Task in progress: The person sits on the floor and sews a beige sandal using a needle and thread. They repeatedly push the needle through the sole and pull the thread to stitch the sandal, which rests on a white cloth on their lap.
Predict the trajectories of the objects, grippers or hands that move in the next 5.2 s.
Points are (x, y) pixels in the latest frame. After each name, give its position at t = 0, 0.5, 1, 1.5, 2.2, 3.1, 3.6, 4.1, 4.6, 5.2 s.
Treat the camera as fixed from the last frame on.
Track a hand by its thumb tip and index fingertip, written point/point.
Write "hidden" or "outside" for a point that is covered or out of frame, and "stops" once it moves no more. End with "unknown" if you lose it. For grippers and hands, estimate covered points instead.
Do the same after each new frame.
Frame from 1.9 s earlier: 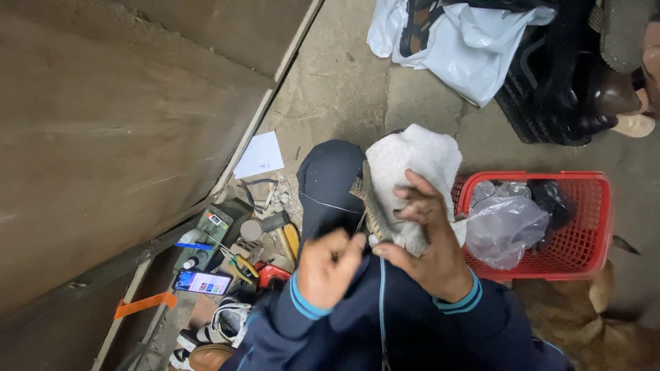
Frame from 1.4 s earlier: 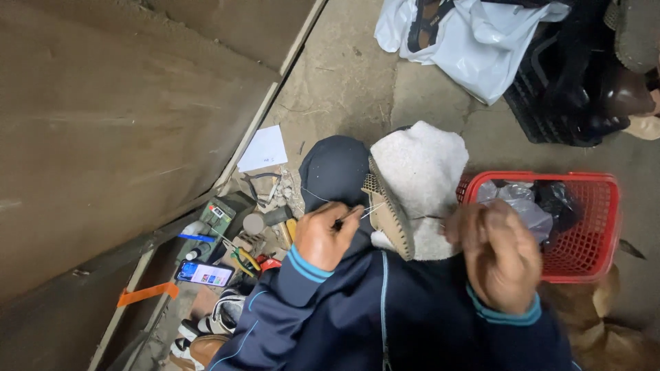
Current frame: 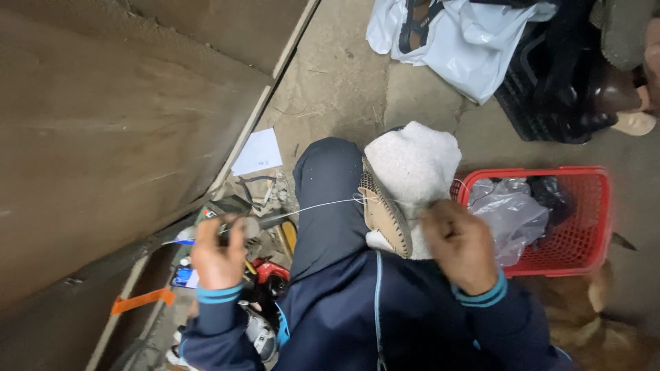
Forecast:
beige sandal: (385, 213) (379, 211) (397, 211) (402, 208) (412, 202) (429, 208) (431, 201) (428, 203) (404, 195) (400, 196)
sewing awl needle: (227, 229) (345, 222) (366, 235) (378, 234) (396, 231) (358, 192) (444, 199) (443, 199) (395, 193) hidden
white thread: (320, 205) (361, 206) (305, 211) (306, 210) (326, 203) (403, 202) (353, 200) (353, 200) hidden hidden
left hand: (241, 220)/(233, 217) (355, 220)/(361, 213) (384, 218)/(389, 209) (389, 217)/(388, 223) (403, 216)/(395, 229) (356, 214)/(358, 192) (424, 221)/(436, 204) (424, 220)/(433, 203) (374, 215)/(394, 193) (385, 204)/(400, 188)
right hand: (420, 218)/(428, 219) (405, 212)/(411, 185) (473, 191)/(469, 214) (459, 206)/(435, 207) (437, 245)/(458, 239) (466, 211)/(453, 197) (464, 213)/(454, 208) (454, 221)/(453, 210) (416, 206)/(419, 199) (404, 208)/(417, 202)

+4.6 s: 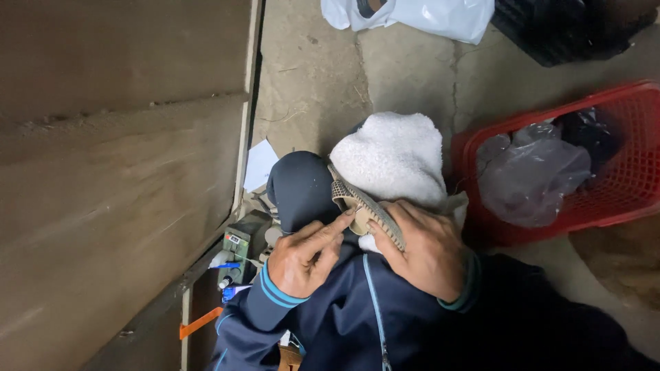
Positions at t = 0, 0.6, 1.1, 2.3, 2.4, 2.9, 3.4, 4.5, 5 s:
beige sandal: (364, 209) (360, 211) (331, 226) (328, 235) (327, 233) (337, 229) (337, 229) (351, 223) (360, 219)
sewing awl needle: (352, 211) hidden hidden (294, 229) (290, 232) (297, 247) (295, 247) (316, 262) (326, 241)
white thread: hidden hidden (340, 217) (333, 218) (338, 217) (378, 222) (301, 238) (339, 232) (346, 219)
left hand: (335, 239)/(348, 213) (343, 226)/(354, 206) (310, 236)/(319, 224) (300, 235)/(283, 251) (291, 238)/(276, 256) (280, 245)/(305, 268) (274, 241)/(314, 257) (334, 252)/(333, 268) (337, 229)/(333, 242)
right hand: (370, 224)/(377, 211) (362, 228)/(375, 215) (354, 226)/(355, 198) (349, 225)/(333, 204) (352, 224)/(340, 206) (469, 228)/(474, 243) (389, 294)/(407, 316) (356, 240)/(365, 216) (374, 231)/(390, 220)

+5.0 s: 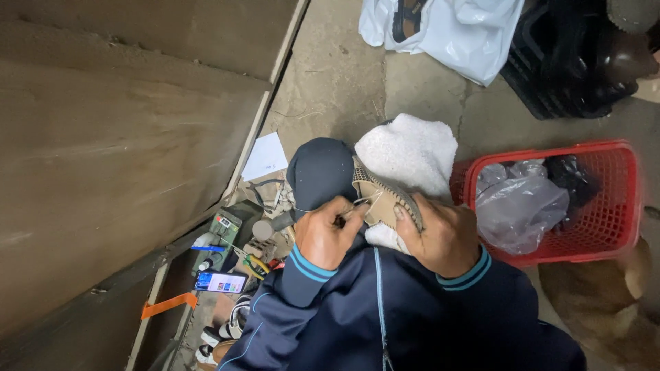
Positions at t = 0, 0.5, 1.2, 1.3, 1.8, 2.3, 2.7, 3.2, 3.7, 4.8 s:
beige sandal: (385, 199) (386, 197) (382, 200) (384, 205) (387, 205) (392, 199) (397, 197) (408, 189) (413, 184) (402, 178)
sewing awl needle: (346, 216) (352, 240) (331, 215) (352, 214) (355, 225) (366, 221) (371, 217) (392, 187) (416, 188) (404, 185)
white thread: (366, 201) (367, 214) (354, 194) (361, 198) (300, 202) (312, 203) (317, 204) (325, 195) stops
left hand: (359, 206)/(353, 219) (358, 253)/(348, 259) (340, 211)/(338, 188) (354, 212)/(357, 190) (372, 221)/(381, 205) (382, 216)/(392, 201) (386, 208)/(396, 194) (380, 209)/(388, 188) (399, 215)/(411, 191) (386, 199)/(410, 189)
right hand: (399, 210)/(411, 206) (403, 211)/(412, 196) (392, 226)/(431, 228) (415, 225)/(426, 218) (543, 167)/(515, 212) (422, 222)/(417, 214) (431, 223)/(431, 215) (437, 204)/(436, 211) (438, 200)/(446, 214) (403, 207)/(418, 199)

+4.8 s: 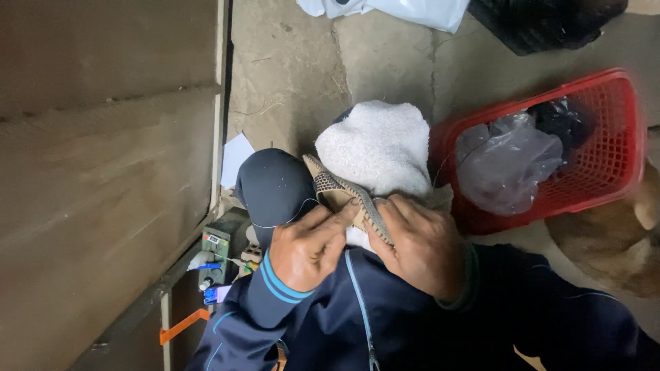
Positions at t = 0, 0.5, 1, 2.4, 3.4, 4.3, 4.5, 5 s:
beige sandal: (349, 199) (318, 223) (315, 228) (310, 232) (298, 226) (324, 219) (322, 221) (319, 229)
sewing awl needle: (355, 204) hidden hidden (279, 241) (283, 252) (308, 236) (287, 275) (180, 279)
white thread: (273, 224) (325, 214) (320, 228) (295, 225) (290, 230) (261, 232) (275, 235) (257, 247)
left hand: (337, 223)/(361, 207) (293, 243)/(299, 225) (294, 240)/(303, 224) (293, 234)/(283, 255) (294, 239)/(298, 245) (320, 224)/(323, 221) (307, 276)/(310, 278) (188, 268)/(184, 275)
right hand: (361, 223)/(377, 210) (399, 176)/(415, 170) (355, 264)/(348, 268) (347, 247)/(338, 260) (320, 250)/(319, 208) (355, 237)/(361, 214) (353, 240)/(365, 214) (426, 204)/(436, 228)

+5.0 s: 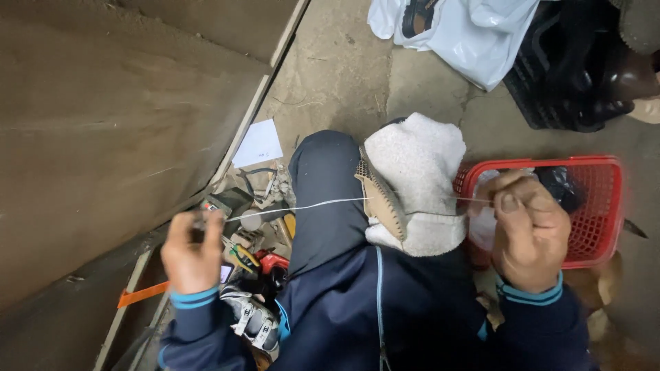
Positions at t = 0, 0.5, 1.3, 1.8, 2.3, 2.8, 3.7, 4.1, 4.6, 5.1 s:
beige sandal: (382, 201) (382, 197) (409, 192) (419, 187) (420, 186) (423, 185) (402, 175) (363, 191) (373, 196) (370, 195)
sewing awl needle: (204, 224) (358, 217) (377, 207) (438, 188) (442, 186) (438, 186) (387, 187) (369, 187) (350, 198) (353, 195)
white thread: (309, 206) (308, 196) (326, 192) (361, 183) (361, 183) (361, 183) (374, 182) (380, 182) (383, 194) (377, 191)
left hand: (216, 215)/(209, 221) (357, 215)/(371, 201) (390, 208)/(396, 184) (422, 210)/(439, 191) (425, 209)/(442, 189) (416, 209)/(435, 190) (385, 192)/(403, 183) (338, 196)/(347, 189) (349, 192)/(357, 194) (356, 195)/(362, 190)
right hand: (502, 194)/(498, 221) (393, 241)/(398, 184) (449, 209)/(449, 196) (457, 207)/(445, 188) (458, 209)/(445, 198) (446, 210)/(446, 200) (404, 198)/(418, 196) (467, 168)/(476, 168) (397, 205)/(390, 206) (386, 194)/(376, 181)

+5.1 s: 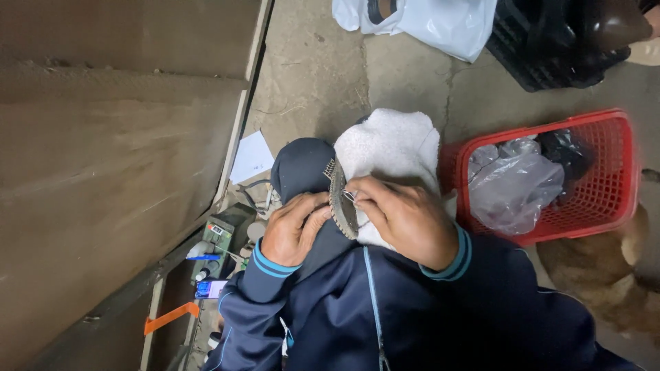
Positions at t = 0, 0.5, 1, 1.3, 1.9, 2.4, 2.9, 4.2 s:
beige sandal: (341, 202) (338, 201) (338, 201) (338, 201) (341, 202) (356, 191) (376, 181) (362, 196)
sewing awl needle: (326, 204) (280, 222) (284, 226) (302, 227) (309, 238) (341, 208) (376, 191) (353, 208)
white thread: (349, 196) (311, 206) (312, 207) (460, 223) (360, 202) (355, 193) (293, 203) (277, 213)
left hand: (329, 204)/(335, 197) (296, 222)/(276, 237) (261, 217)/(306, 230) (324, 220)/(324, 218) (328, 234)/(328, 240) (340, 209)/(339, 211) (375, 196)/(370, 186) (347, 199)/(352, 204)
right hand: (356, 199)/(344, 187) (363, 201)/(354, 181) (410, 258)/(418, 258) (545, 240)/(539, 260) (352, 241)/(357, 188) (390, 219)/(389, 190) (414, 205)/(430, 206) (389, 211)/(398, 214)

